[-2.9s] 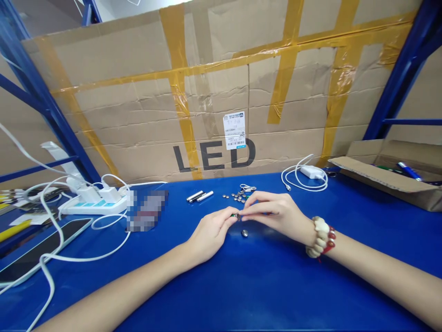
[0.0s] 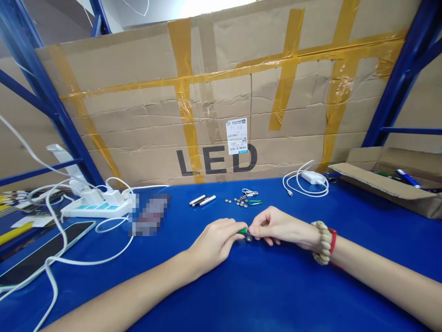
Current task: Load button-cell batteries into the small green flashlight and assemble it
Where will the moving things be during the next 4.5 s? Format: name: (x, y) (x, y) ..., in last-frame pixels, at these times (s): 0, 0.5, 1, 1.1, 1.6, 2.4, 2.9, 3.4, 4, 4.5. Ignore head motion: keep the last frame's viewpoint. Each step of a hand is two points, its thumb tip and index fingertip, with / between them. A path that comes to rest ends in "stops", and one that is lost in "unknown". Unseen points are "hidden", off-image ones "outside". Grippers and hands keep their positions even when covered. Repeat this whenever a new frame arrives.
small green flashlight body: (242, 231) (239, 223) (240, 226) (241, 227) (238, 228) (238, 224) (238, 218) (242, 225) (241, 230) (237, 227)
silver button-cell battery: (249, 231) (245, 222) (246, 225) (246, 226) (245, 226) (244, 221) (243, 217) (247, 222) (248, 229) (244, 225)
left hand: (244, 233)/(249, 235) (239, 225)/(248, 224) (240, 228)/(250, 229) (241, 229)/(250, 231) (239, 230)/(247, 232) (240, 226)/(253, 221) (236, 220)/(245, 219) (242, 227)/(253, 228) (241, 231)/(247, 234) (238, 228)/(237, 232)
right hand: (245, 234)/(252, 240) (243, 223)/(246, 223) (247, 225)/(249, 226) (248, 226)/(249, 228) (245, 226)/(248, 230) (244, 223)/(258, 234) (245, 220)/(242, 211) (254, 222)/(248, 224) (247, 230)/(251, 231) (240, 225)/(249, 228)

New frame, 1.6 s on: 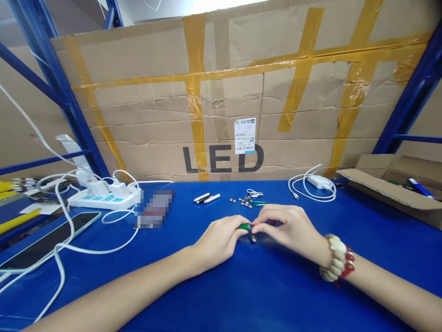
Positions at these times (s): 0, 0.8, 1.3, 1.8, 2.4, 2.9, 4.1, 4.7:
small green flashlight body: (244, 227) (245, 223) (244, 217) (248, 224) (247, 229) (244, 226) (248, 230) (241, 219)
left hand: (245, 229)/(253, 231) (247, 225)/(259, 221) (242, 219)/(251, 218) (249, 226)/(259, 228) (247, 230)/(253, 234) (245, 227)/(243, 231) (249, 233)/(257, 231) (245, 219)/(251, 226)
right hand: (252, 225)/(254, 229) (250, 222)/(264, 235) (253, 220)/(249, 210) (262, 222)/(255, 224) (254, 230)/(258, 231) (247, 224)/(255, 228) (252, 231)/(263, 233) (259, 220)/(249, 218)

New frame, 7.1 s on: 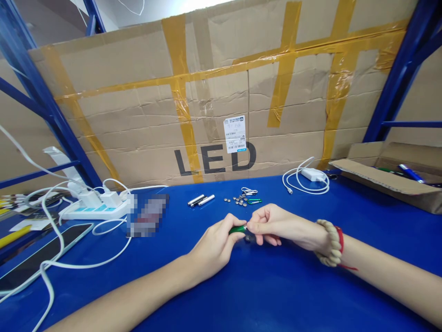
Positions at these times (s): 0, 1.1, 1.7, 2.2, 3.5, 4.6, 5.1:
silver button-cell battery: hidden hidden (247, 232) (246, 231) hidden (241, 219) (244, 221)
right hand: (244, 229)/(252, 235) (257, 218)/(250, 225) (251, 230)/(251, 235) (246, 232)/(251, 235) (240, 225)/(249, 234) (249, 220)/(243, 217) (249, 223)/(242, 221)

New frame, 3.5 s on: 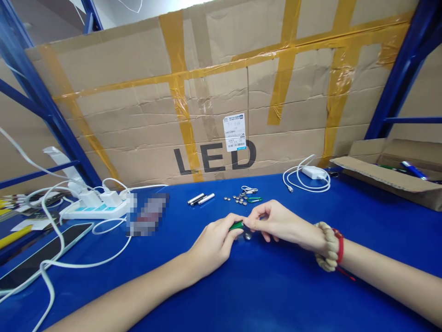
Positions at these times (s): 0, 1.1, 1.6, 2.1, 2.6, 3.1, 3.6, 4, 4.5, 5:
right hand: (240, 223)/(249, 232) (249, 218)/(243, 216) (249, 221)/(242, 219) (246, 222)/(244, 221) stops

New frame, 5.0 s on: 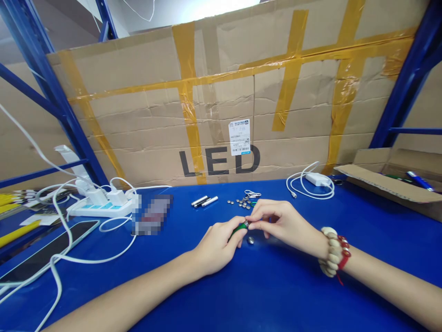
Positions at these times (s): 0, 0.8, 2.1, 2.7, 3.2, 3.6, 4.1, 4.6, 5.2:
small green flashlight body: (241, 227) (241, 227) (241, 227) (241, 227) (241, 226) (241, 227) (245, 230) (245, 232) (246, 238)
silver button-cell battery: (247, 223) (247, 223) (247, 223) (247, 223) (247, 223) (247, 224) (251, 228) (252, 231) (253, 238)
left hand: (245, 229)/(248, 237) (245, 229)/(247, 239) (245, 229)/(247, 238) (245, 229)/(247, 237) (244, 229)/(247, 238) (244, 229)/(247, 237) (244, 234)/(251, 239) (246, 234)/(252, 235) (247, 241)/(255, 241)
right hand: (248, 226)/(248, 226) (248, 226)/(248, 226) (248, 225)/(249, 228) (248, 225)/(249, 227) (248, 225)/(249, 228) (249, 226)/(250, 229) (252, 230)/(256, 236) (250, 233)/(255, 233) (251, 243)/(258, 245)

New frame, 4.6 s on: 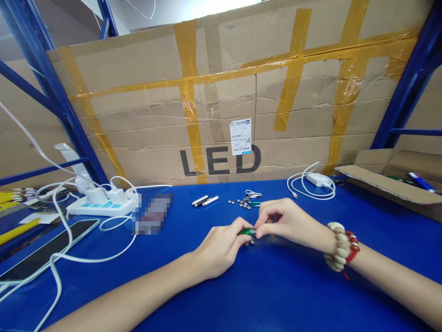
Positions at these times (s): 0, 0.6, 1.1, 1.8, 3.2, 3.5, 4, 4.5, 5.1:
small green flashlight body: (247, 232) (248, 238) (246, 237) (244, 230) (242, 226) (242, 226) (240, 223) (241, 223) (244, 225)
silver button-cell battery: (253, 231) (255, 238) hidden hidden (249, 222) (249, 222) (247, 220) (248, 221) (251, 224)
left hand: (247, 235)/(254, 235) (249, 241)/(256, 242) (248, 240)/(255, 242) (246, 232)/(255, 232) (246, 228)/(255, 225) (245, 227)/(254, 223) (244, 225)/(252, 221) (245, 225)/(253, 222) (244, 228)/(253, 226)
right hand: (252, 233)/(257, 233) (253, 243)/(260, 245) (249, 236)/(265, 255) (247, 229)/(261, 248) (251, 227)/(250, 223) (251, 228)/(251, 226) (254, 226)/(247, 222) (255, 226)/(248, 223) (255, 228)/(251, 228)

